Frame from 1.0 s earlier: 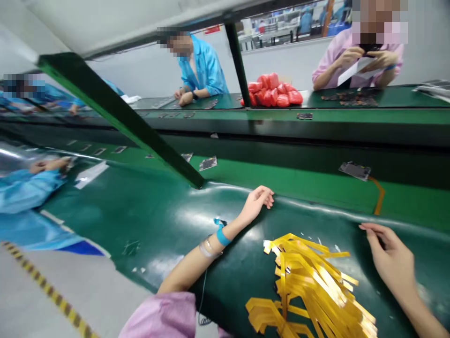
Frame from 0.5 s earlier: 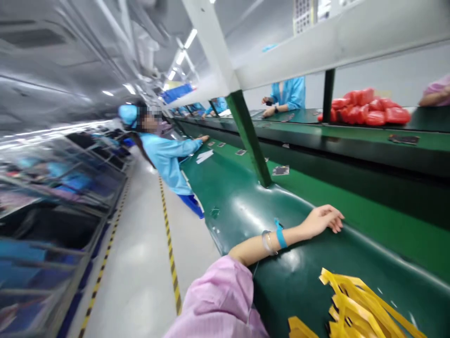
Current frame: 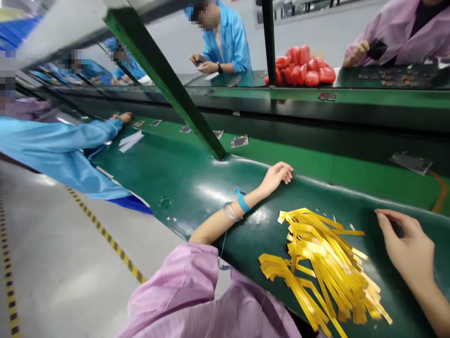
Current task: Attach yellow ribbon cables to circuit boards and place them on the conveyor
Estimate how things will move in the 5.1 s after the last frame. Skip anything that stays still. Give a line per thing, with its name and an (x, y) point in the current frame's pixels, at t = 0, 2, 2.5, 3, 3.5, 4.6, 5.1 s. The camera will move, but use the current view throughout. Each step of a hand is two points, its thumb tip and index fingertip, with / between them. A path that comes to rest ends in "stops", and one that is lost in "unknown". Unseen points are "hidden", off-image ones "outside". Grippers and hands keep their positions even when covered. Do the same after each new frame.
circuit board: (240, 142) hidden (360, 212) (364, 229) (343, 221) (329, 219) (339, 191)
yellow ribbon cable: hidden (426, 256) outside (445, 244) (439, 260) (373, 234) (391, 213)

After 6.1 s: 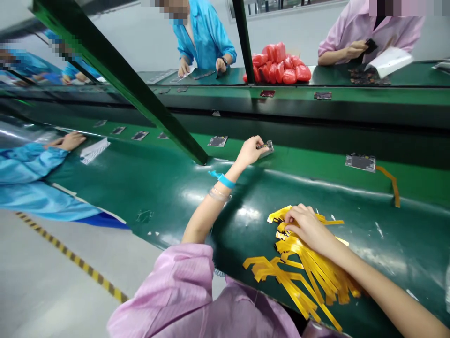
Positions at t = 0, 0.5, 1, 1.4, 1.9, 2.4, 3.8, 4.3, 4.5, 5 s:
circuit board: (265, 149) (292, 186) (302, 212) (290, 217) (288, 217) (289, 216) (351, 153) stops
circuit board: (162, 136) (162, 136) (162, 136) (162, 136) (162, 136) (162, 136) (162, 136) (202, 138) (211, 138) (214, 140)
yellow ribbon cable: hidden (323, 203) (333, 218) (329, 224) (330, 227) (330, 228) (380, 175) stops
left hand: (268, 150)/(263, 148) (303, 185)/(294, 182) (317, 215)/(302, 209) (322, 222)/(309, 214) (319, 226)/(310, 218) (317, 227)/(308, 217) (222, 140)/(221, 130) unknown
right hand: (286, 224)/(287, 227) (315, 206)/(313, 205) (323, 219)/(324, 215) (325, 222)/(328, 232) (318, 228)/(320, 234) (316, 229)/(317, 234) unknown

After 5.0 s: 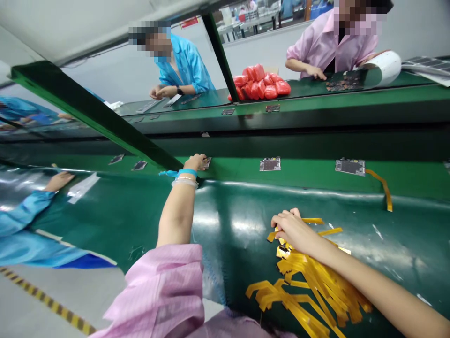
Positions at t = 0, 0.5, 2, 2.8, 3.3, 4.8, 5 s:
circuit board: (204, 163) (217, 154) (299, 248) (296, 250) (295, 250) (299, 165) (299, 165)
circuit board: (139, 165) (139, 165) (139, 165) (139, 165) (139, 165) (221, 170) (222, 171)
yellow ribbon cable: hidden (298, 222) (335, 249) (328, 251) (327, 250) (330, 186) (330, 186)
left hand: (208, 165)/(206, 160) (222, 158)/(219, 156) (319, 246)/(312, 245) (317, 251)/(315, 247) (317, 251)/(311, 250) (231, 174)/(231, 161) (226, 176)/(227, 162)
right hand: (276, 232)/(274, 232) (288, 216)/(287, 224) (322, 240)/(321, 247) (318, 243)/(321, 252) (316, 244)/(320, 255) (336, 179)/(337, 175) (331, 207)/(328, 205)

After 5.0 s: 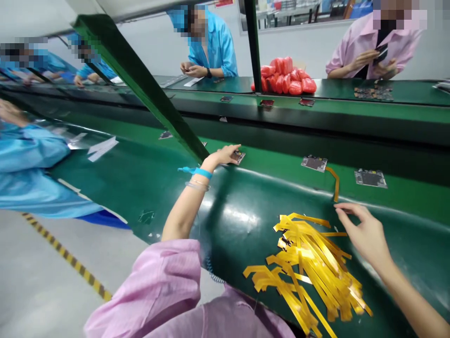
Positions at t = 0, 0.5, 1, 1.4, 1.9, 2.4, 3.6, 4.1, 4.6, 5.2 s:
circuit board: (236, 157) (270, 162) (299, 222) (294, 223) (286, 227) (281, 232) (280, 209) (333, 167) stops
circuit board: (193, 146) (193, 146) (193, 146) (193, 146) (193, 146) (193, 146) (193, 146) (241, 155) (250, 157) (294, 222)
yellow ribbon cable: hidden hidden (326, 224) (324, 231) (328, 251) (318, 241) (312, 228) (358, 184) stops
left hand: (238, 162)/(241, 149) (271, 166)/(261, 164) (309, 221)/(296, 220) (309, 229)/(296, 229) (311, 235)/(305, 232) (303, 248)/(294, 244) (287, 184)/(285, 191) (247, 162)/(246, 150) (255, 161)/(250, 160) (303, 227)/(287, 222)
right hand: (339, 211)/(335, 208) (284, 219)/(285, 220) (312, 221)/(314, 220) (314, 229)/(314, 233) (321, 230)/(322, 235) (306, 244)/(315, 256) (298, 216)/(299, 217) (341, 183)/(344, 178) (281, 228)/(281, 229) (307, 226)/(310, 227)

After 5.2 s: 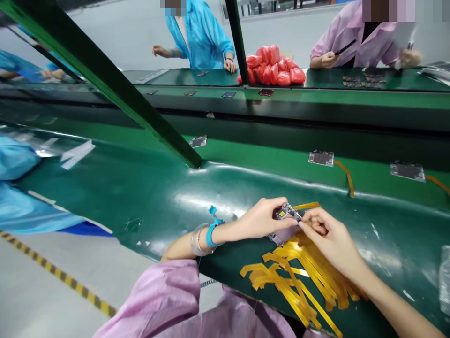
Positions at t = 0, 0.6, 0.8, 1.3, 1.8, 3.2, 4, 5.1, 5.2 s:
circuit board: (285, 223) (284, 221) (282, 219) (278, 213) (268, 220) (267, 225) (267, 213) (268, 219) (266, 220)
yellow ribbon cable: (314, 224) (310, 222) (307, 221) (307, 224) (303, 228) (295, 224) (301, 213) stops
left hand: (297, 223)/(282, 219) (298, 225)/(285, 224) (297, 224)/(286, 224) (293, 214)/(285, 217) (301, 223)/(289, 224) (298, 239)/(292, 233) (294, 215)/(294, 218) (295, 222)/(291, 223) (296, 223)/(293, 223)
right hand: (302, 221)/(305, 222) (302, 219)/(303, 222) (302, 219)/(303, 221) (301, 222)/(303, 226) (307, 220)/(310, 230) (295, 234)/(302, 242) (305, 223)/(307, 216) (305, 224)/(306, 212) (307, 223)/(304, 213)

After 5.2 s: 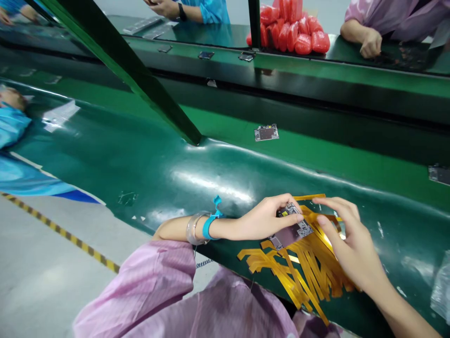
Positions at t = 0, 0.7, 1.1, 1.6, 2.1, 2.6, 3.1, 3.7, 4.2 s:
circuit board: (290, 226) (285, 234) (285, 233) (280, 232) (375, 146) (436, 157) stops
circuit board: (266, 133) (266, 133) (266, 133) (266, 133) (306, 140) (330, 157) (351, 227) (340, 223) (301, 180)
yellow ribbon cable: (328, 218) (321, 230) (320, 230) (315, 219) (421, 189) outside stops
left hand: (305, 218)/(300, 216) (305, 234)/(304, 223) (302, 237)/(299, 228) (299, 222)/(296, 222) (306, 148)/(303, 132) (326, 156)/(320, 151) (338, 222)/(322, 209) (336, 215)/(323, 206) (311, 150)/(308, 165)
right hand: (316, 218)/(314, 207) (303, 226)/(307, 231) (301, 228)/(305, 233) (301, 223)/(296, 231) (395, 148)/(395, 158) (361, 191)/(359, 184) (347, 211)/(347, 211) (344, 210)/(346, 211) (288, 222)/(284, 221)

